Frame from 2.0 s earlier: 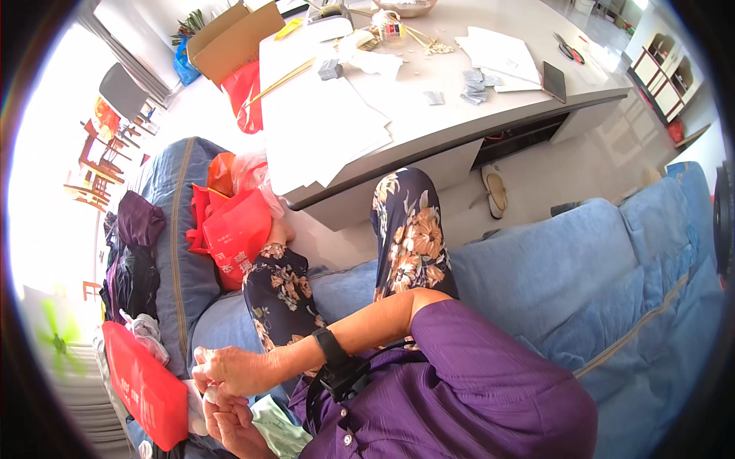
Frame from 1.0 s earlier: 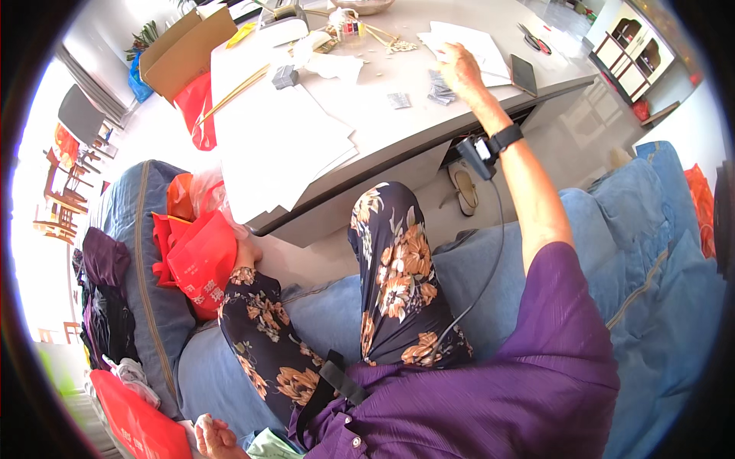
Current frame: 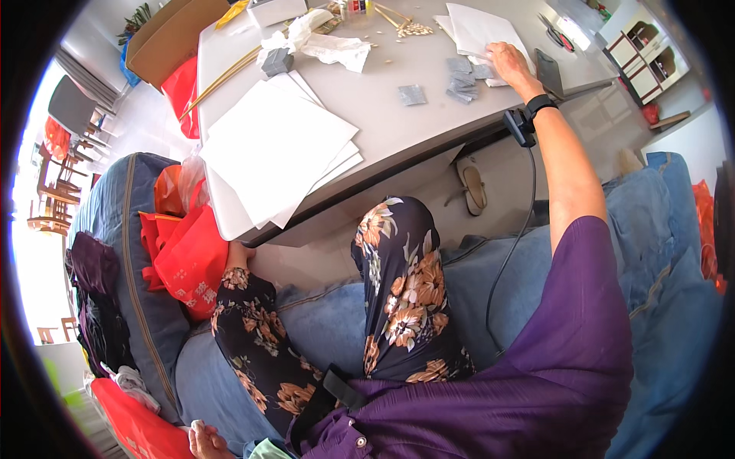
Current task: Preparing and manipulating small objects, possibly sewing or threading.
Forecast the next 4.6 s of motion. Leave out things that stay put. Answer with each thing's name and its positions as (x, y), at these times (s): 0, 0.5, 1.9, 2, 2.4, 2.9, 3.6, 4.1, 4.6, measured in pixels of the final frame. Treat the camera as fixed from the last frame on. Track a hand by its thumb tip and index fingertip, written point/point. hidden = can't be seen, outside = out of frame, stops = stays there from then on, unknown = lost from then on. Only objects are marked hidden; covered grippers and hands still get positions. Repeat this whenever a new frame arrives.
folded white paper sheet: (485, 31) (484, 30) (492, 34) (489, 34) (491, 34) (490, 32) (480, 24) (473, 32) (474, 48)
left hand: (196, 427)/(203, 427) (196, 431)/(202, 430) (193, 437)/(195, 433) (190, 435)/(197, 435) (190, 434)/(196, 434) (187, 429)/(192, 428) (191, 430)/(199, 430) (206, 438)/(206, 430) (207, 436)/(209, 433)
right hand: (487, 52)/(489, 50) (477, 54)/(475, 50) (472, 55)/(469, 40) (471, 61)/(468, 47) (467, 53)/(470, 45) (471, 43)/(472, 47) (484, 37)/(486, 38) (478, 45)/(477, 44) (453, 65)/(457, 64)

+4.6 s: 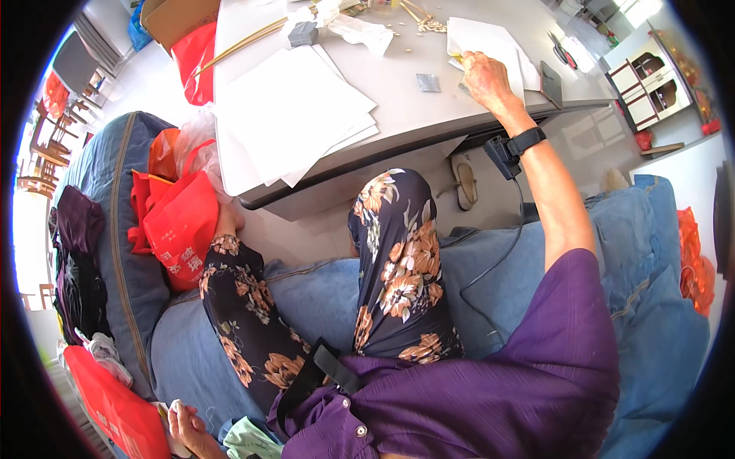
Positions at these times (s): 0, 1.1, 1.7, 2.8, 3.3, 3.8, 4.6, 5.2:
small white wrapped ball: (177, 406) (189, 414) (184, 420) (247, 366) (245, 358) (251, 361) (253, 350) (260, 344)
white thread: hidden (214, 413) (213, 417) (225, 428) (225, 424) (206, 426) (222, 410) (218, 417)
left hand: (182, 411)/(184, 407) (188, 413)/(193, 415) (195, 425)/(194, 419) (257, 366)/(249, 361) (255, 360)/(243, 358) (228, 370)/(228, 372) (250, 355)/(250, 351) (258, 359)/(257, 359)
right hand: (466, 63)/(469, 63) (437, 96)/(419, 80) (434, 87)/(429, 79) (243, 373)/(239, 362) (247, 370)/(239, 361) (254, 365)/(245, 359) (257, 352)/(242, 345) (263, 353)/(247, 343)

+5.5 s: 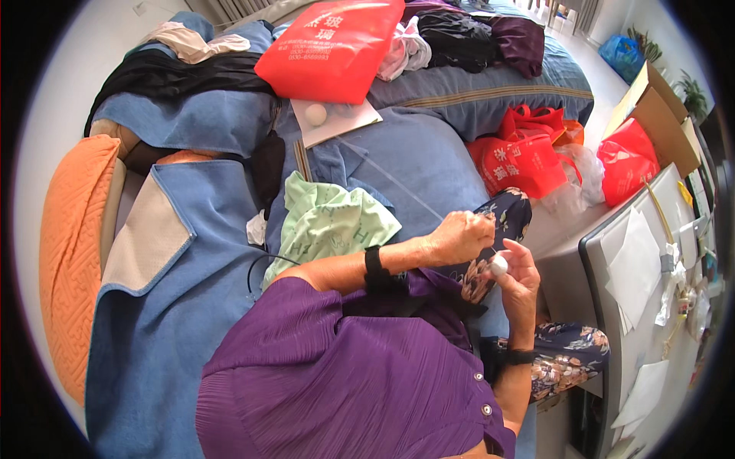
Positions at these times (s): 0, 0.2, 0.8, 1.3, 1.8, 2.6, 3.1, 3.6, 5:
small white wrapped ball: (498, 265) (522, 263) (488, 266) (523, 259) (482, 262) (510, 255) (487, 272) (526, 253) (500, 260)
white thread: (396, 184) (400, 198) (409, 171) (409, 203) (392, 189) (415, 199) (411, 181) (407, 194) (412, 194)
left hand: (489, 243)/(486, 241) (487, 261)/(487, 260) (502, 238)/(497, 237) (478, 272)/(483, 270) (493, 236)/(493, 240) (482, 277)/(481, 273) (487, 243)/(485, 242) (477, 265)/(482, 264) (483, 272)/(488, 271)
right hand: (497, 270)/(500, 249) (525, 271)/(520, 249) (486, 273)/(489, 253) (526, 266)/(521, 247) (484, 270)/(487, 254) (508, 261)/(510, 245) (488, 279)/(492, 252) (528, 259)/(527, 244) (494, 266)/(502, 250)

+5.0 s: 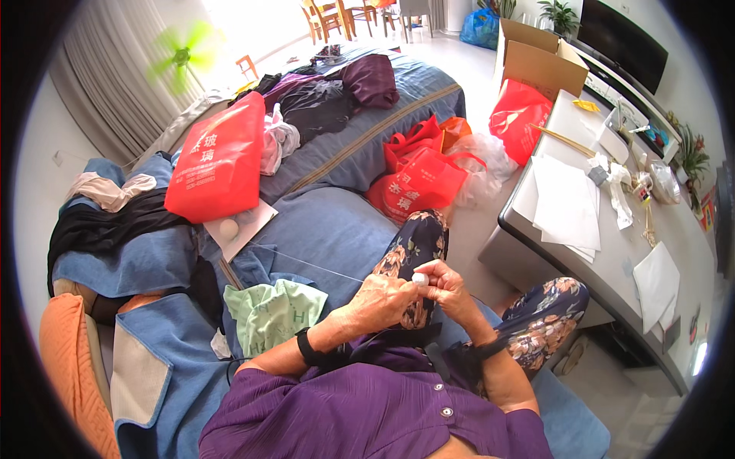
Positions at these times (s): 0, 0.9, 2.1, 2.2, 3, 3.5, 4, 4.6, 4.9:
small white wrapped ball: (420, 280) (439, 264) (429, 270) (422, 277) (444, 265) (416, 290) (443, 269) (417, 292) (435, 278)
left hand: (408, 298)/(411, 295) (406, 311)/(415, 303) (415, 313)/(411, 311) (418, 300)/(413, 297) (414, 307)/(414, 305) (405, 265)/(404, 266) (420, 305)/(416, 305) (412, 273)/(406, 273) (417, 286)/(414, 287)
right hand: (418, 287)/(418, 272) (444, 269)/(435, 256) (428, 278)/(427, 264) (421, 285)/(418, 270) (449, 268)/(438, 259) (416, 298)/(410, 278) (454, 270)/(437, 260) (417, 300)/(411, 278) (442, 285)/(432, 271)

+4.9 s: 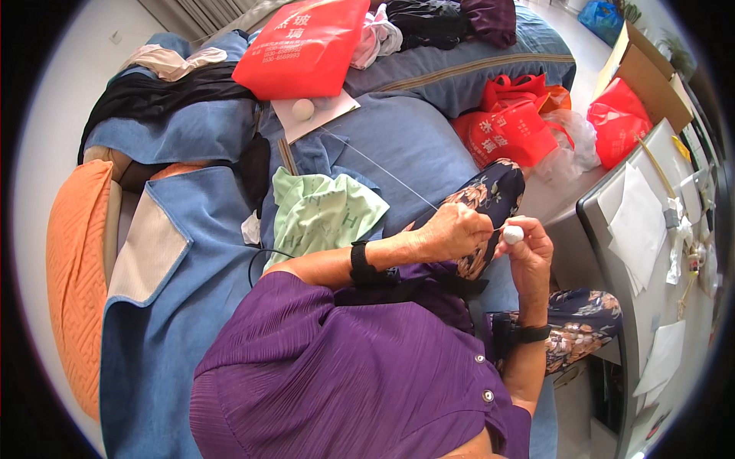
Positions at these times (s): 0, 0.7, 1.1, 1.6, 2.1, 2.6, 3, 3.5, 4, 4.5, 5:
small white wrapped ball: (512, 234) (490, 237) (520, 231) (500, 238) (518, 228) (512, 220) (489, 234) (517, 232) (507, 222) (505, 228) (518, 220)
white thread: (393, 177) (386, 169) (392, 171) (388, 174) (400, 180) (397, 173) (393, 158) (401, 171) (406, 170) (406, 163) (414, 165)
left hand: (488, 234)/(485, 233) (487, 222)/(486, 217) (483, 241)/(481, 241) (490, 241)/(487, 237) (481, 240)/(477, 239) (495, 238)/(493, 237) (491, 188)/(491, 193) (487, 216)/(484, 218) (495, 240)/(491, 240) (491, 215)/(492, 216) (494, 241)/(493, 239)
right hand: (518, 244)/(511, 225) (488, 246)/(489, 223) (525, 239)/(514, 221) (494, 241)/(496, 222) (521, 236)/(511, 217) (511, 222)/(512, 214) (488, 242)/(487, 222) (523, 242)/(513, 219) (504, 230)/(507, 211) (509, 237)/(504, 215) (518, 226)/(521, 211)

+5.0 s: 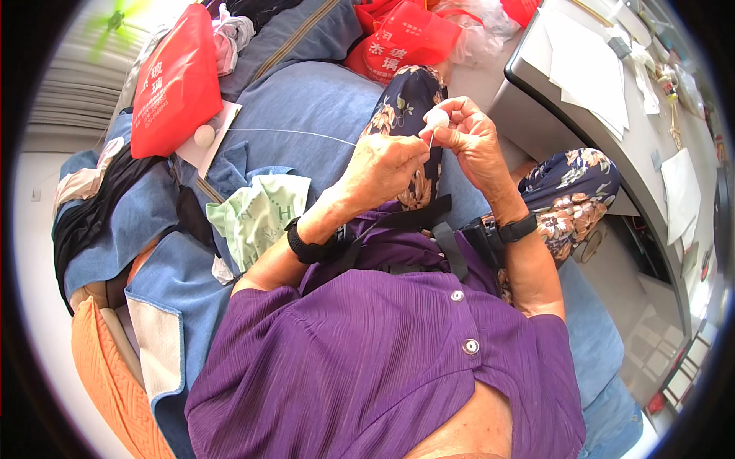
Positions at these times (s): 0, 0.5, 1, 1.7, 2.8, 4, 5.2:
small white wrapped ball: (436, 120) (414, 139) (432, 120) (408, 151) (407, 150) (409, 155) (443, 117)
white thread: (296, 132) (285, 129) (295, 141) (282, 133) (281, 124) (271, 141) (286, 134)
left hand: (422, 156)/(421, 154) (394, 119)/(393, 118) (409, 149)/(408, 144) (389, 128)/(388, 132) (394, 124)/(389, 129) (398, 127)/(393, 127) (399, 168)/(399, 166)
right hand: (439, 127)/(435, 110) (420, 149)/(407, 124) (437, 121)/(427, 114) (413, 160)/(397, 143) (408, 159)/(398, 135) (415, 164)/(401, 140) (448, 123)/(440, 107)

